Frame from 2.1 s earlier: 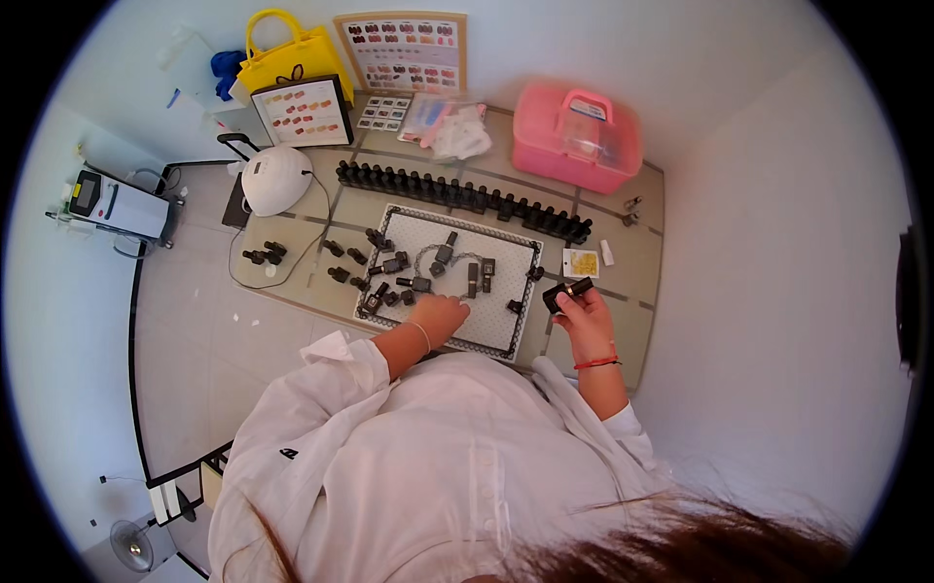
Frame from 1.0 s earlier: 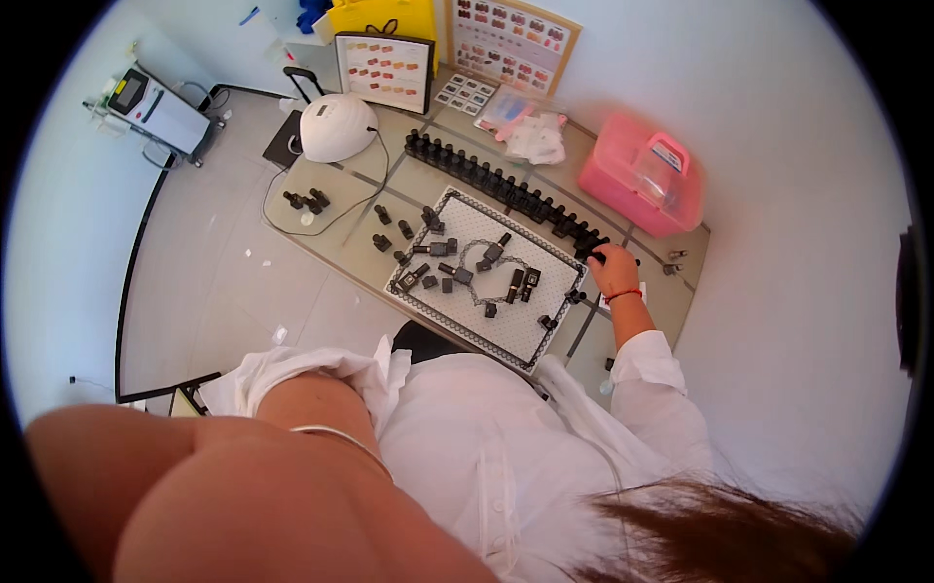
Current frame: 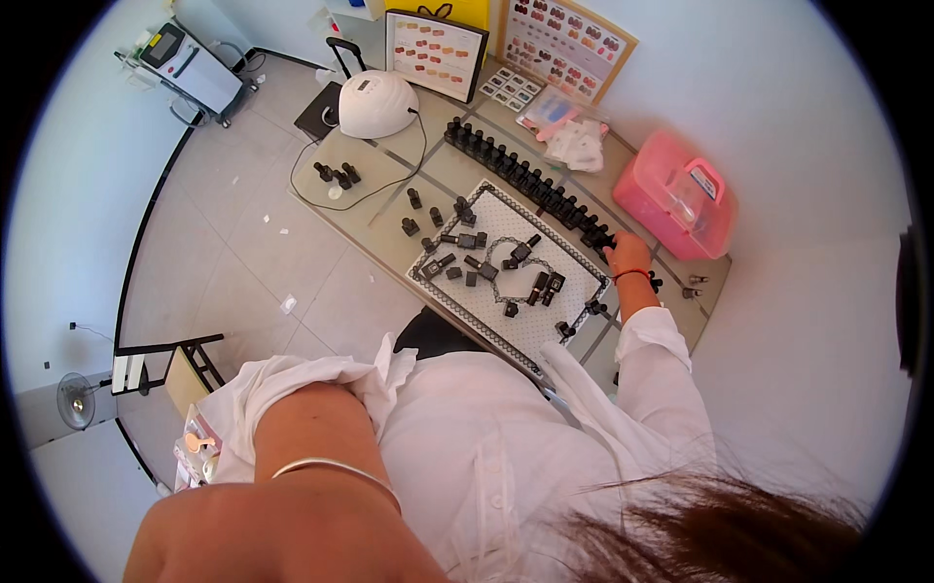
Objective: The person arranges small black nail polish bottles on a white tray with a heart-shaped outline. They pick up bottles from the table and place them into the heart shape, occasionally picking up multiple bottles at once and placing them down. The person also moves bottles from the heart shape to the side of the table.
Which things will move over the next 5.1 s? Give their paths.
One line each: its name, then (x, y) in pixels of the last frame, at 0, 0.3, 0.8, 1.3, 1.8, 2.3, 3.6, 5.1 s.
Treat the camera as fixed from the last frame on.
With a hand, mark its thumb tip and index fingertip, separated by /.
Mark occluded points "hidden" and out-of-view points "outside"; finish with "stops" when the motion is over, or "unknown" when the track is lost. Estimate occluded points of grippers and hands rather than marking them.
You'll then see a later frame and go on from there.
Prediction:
black nail polish bottle: (511, 309) (511, 309) (511, 309) (525, 307) (539, 304) (606, 316) (632, 363) (647, 370)
black nail polish bottle: (454, 273) (454, 273) (454, 273) hidden hidden hidden (475, 310) (552, 355)
black nail polish bottle: (470, 278) (470, 278) (470, 278) (470, 278) hidden hidden (501, 297) (506, 343)
left hand: outside outside outside (469, 267)/(463, 249) (471, 289)/(479, 270) (472, 283)/(466, 274) (502, 268)/(511, 288) (550, 302)/(554, 327)
right hand: (608, 250)/(617, 242) (604, 249)/(614, 241) (604, 247)/(613, 240) (505, 325)/(509, 317) (530, 310)/(538, 309) (614, 302)/(602, 305) (638, 364)/(642, 362) (556, 337)/(554, 328)

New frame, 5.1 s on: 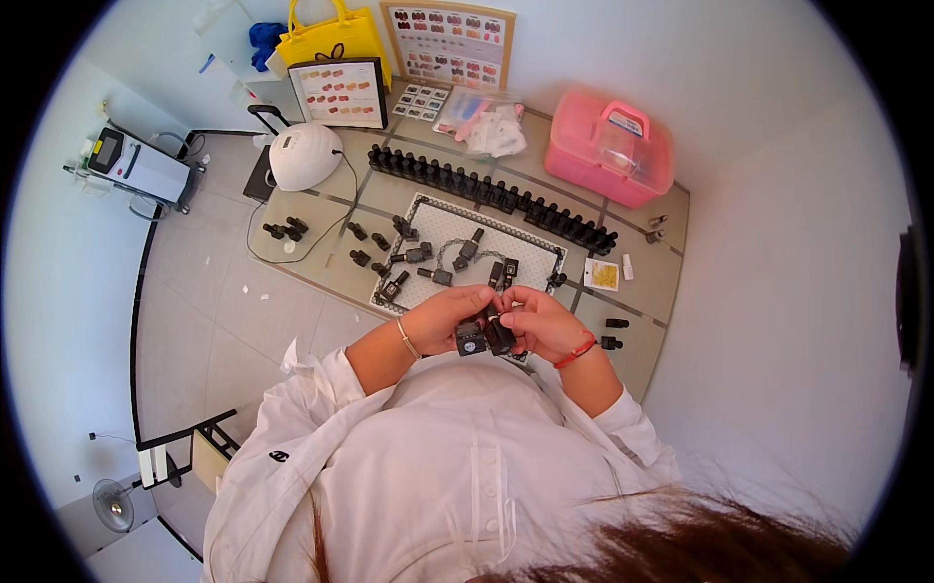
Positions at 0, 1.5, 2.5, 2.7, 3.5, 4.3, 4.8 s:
black nail polish bottle: (498, 334) (530, 335) (584, 327) (592, 325) stops
black nail polish bottle: (470, 338) hidden (547, 340) stops
black nail polish bottle: (531, 309) (531, 309) (531, 309) (535, 309) (560, 309) (589, 298) (630, 337)
left hand: (486, 285)/(500, 308) (526, 323)/(527, 311) (469, 315)/(472, 309) stops
right hand: (504, 317)/(502, 308) (509, 344)/(517, 328) (582, 321)/(589, 313) (534, 316)/(538, 305) (561, 296)/(554, 297) (612, 290)/(608, 304) (636, 341)/(640, 336)

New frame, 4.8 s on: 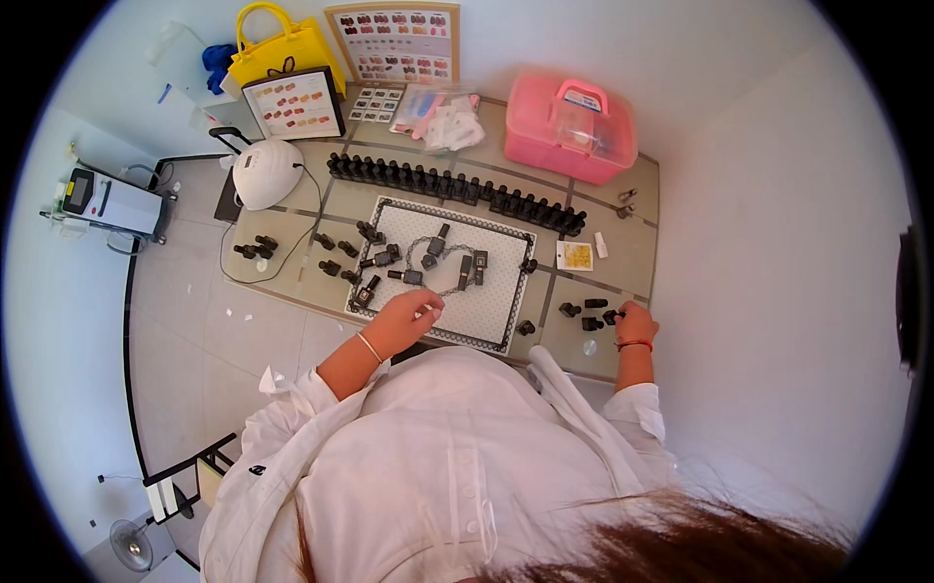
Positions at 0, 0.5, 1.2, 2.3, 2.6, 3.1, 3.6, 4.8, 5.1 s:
black nail polish bottle: (528, 265) (528, 265) (540, 271) (584, 296) (580, 297) (575, 298) hidden hidden hidden
black nail polish bottle: (365, 293) (365, 293) hidden (373, 284) (378, 290) (377, 292) (369, 290) (314, 269) (312, 270)
left hand: (436, 313)/(439, 308) (430, 313)/(433, 307) (385, 299)/(383, 279) (372, 293)/(369, 281) (371, 278)/(373, 283) (369, 284)/(377, 286) (370, 284)/(379, 280) (331, 259)/(340, 253) (331, 257)/(338, 254)
right hand: (618, 319)/(622, 314) (603, 294)/(613, 288) (541, 252)/(538, 261) (589, 301)/(592, 293) (584, 302)/(589, 294) (586, 294)/(590, 286) (452, 304)/(452, 295) (317, 331)/(312, 312) (220, 560)/(183, 563)

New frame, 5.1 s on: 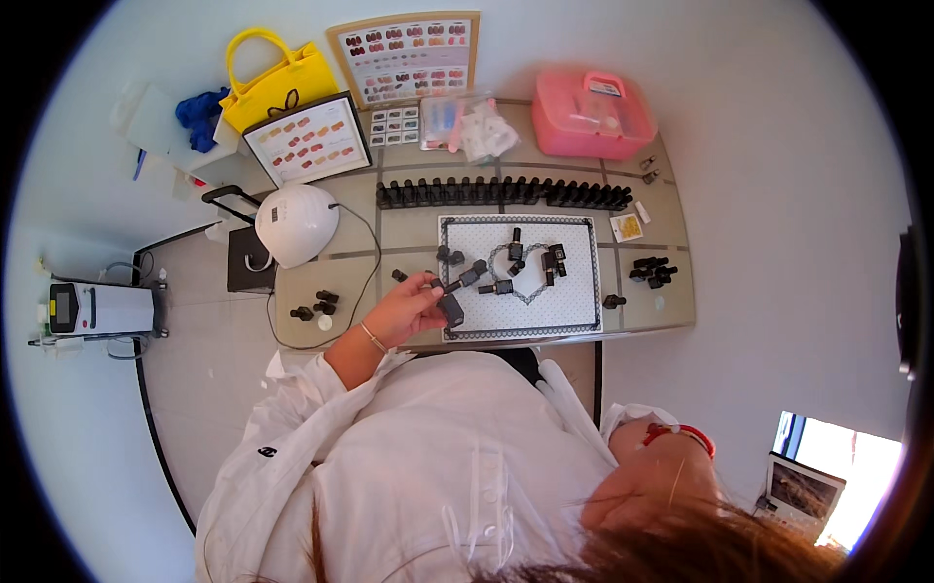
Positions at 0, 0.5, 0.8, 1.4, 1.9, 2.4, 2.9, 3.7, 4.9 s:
black nail polish bottle: (448, 306) (457, 305) (457, 302) (459, 292) (441, 269) (425, 265) (422, 271) (425, 271) (443, 289)
left hand: (437, 289)/(441, 285) (446, 288)/(450, 284) (446, 286)/(450, 282) (453, 274)/(460, 268) (425, 253)/(432, 247) (412, 253)/(422, 235) (408, 260)/(418, 243) (411, 261)/(418, 245) (429, 277)/(433, 263)
right hand: outside outside (662, 513)/(622, 518) (625, 425)/(604, 436) (560, 292)/(553, 288) (557, 297)/(557, 293) (562, 295)/(563, 291) (622, 243)/(630, 221) (631, 208)/(635, 210)

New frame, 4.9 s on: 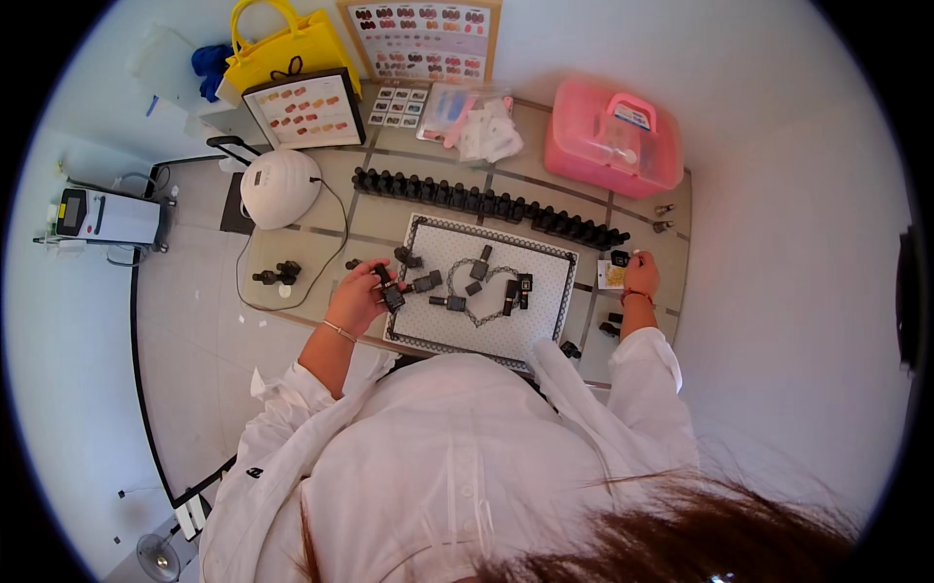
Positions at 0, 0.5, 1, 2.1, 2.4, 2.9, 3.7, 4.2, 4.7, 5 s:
black nail polish bottle: (390, 291) (394, 285) (387, 291) (377, 317) (375, 321) (385, 301) (377, 284) (360, 320) (364, 325) (366, 328)
black nail polish bottle: (620, 259) (648, 284) (632, 262) (628, 250) stops
left hand: (377, 277)/(388, 262) (384, 270)/(395, 256) (376, 277)/(385, 263) (364, 306)/(371, 289) (361, 312)/(367, 293) (367, 289)/(376, 277) (365, 274)/(381, 273) (374, 285)/(378, 286) (400, 305)/(391, 298) (368, 278)/(368, 302)
right hand: (634, 256)/(638, 259) (649, 274)/(644, 281) (637, 261)/(642, 259) (621, 252)/(631, 249) (619, 251)/(627, 250) (607, 270)/(614, 262) (557, 344)/(563, 331) (563, 349)/(563, 334) (567, 343)/(568, 326) (571, 344)/(578, 327)

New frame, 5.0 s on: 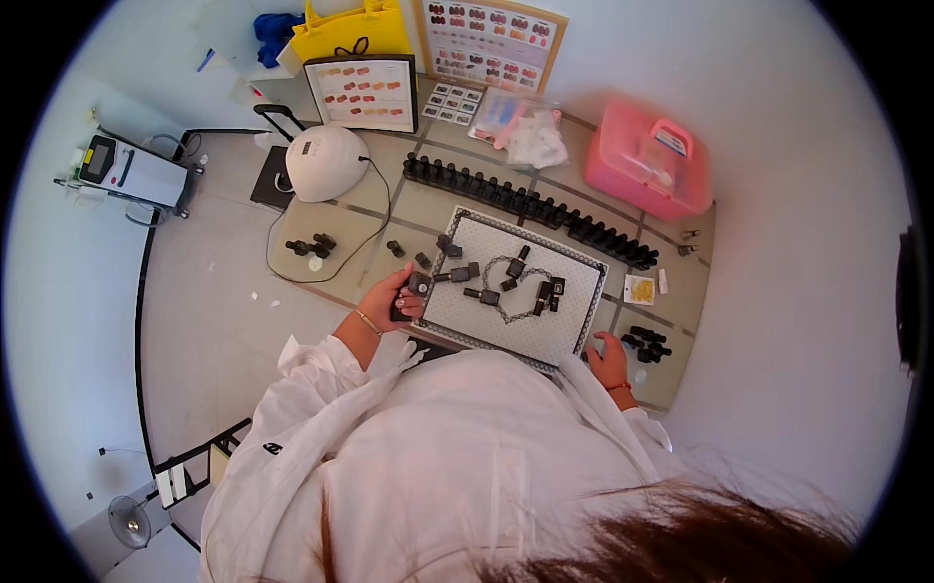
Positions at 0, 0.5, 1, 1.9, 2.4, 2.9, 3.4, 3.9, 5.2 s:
black nail polish bottle: (589, 352) (593, 354) (620, 336) (596, 337) stops
black nail polish bottle: (398, 310) (403, 309) (407, 309) (412, 309) (504, 316) (586, 345) (593, 356) stops
black nail polish bottle: (419, 284) (434, 288) (432, 301) stops
black nail polish bottle: (399, 277) (399, 277) (399, 277) (399, 277) (399, 277) hidden hidden hidden (418, 279)
left hand: (406, 261)/(404, 284) (417, 265)/(420, 283) (433, 304)/(424, 300) (420, 291)/(423, 278) (492, 337)/(509, 270) (434, 285)/(432, 266) (407, 285)/(411, 259) (423, 273)/(421, 260) (408, 259)/(417, 246)
right hand: (590, 350)/(598, 335) (593, 359)/(600, 346) (621, 333)/(620, 328) (596, 342)/(602, 337) (537, 325)/(543, 305) (589, 353)/(595, 346) (595, 365)/(602, 360) (598, 363)/(606, 357) (602, 362)/(609, 352)

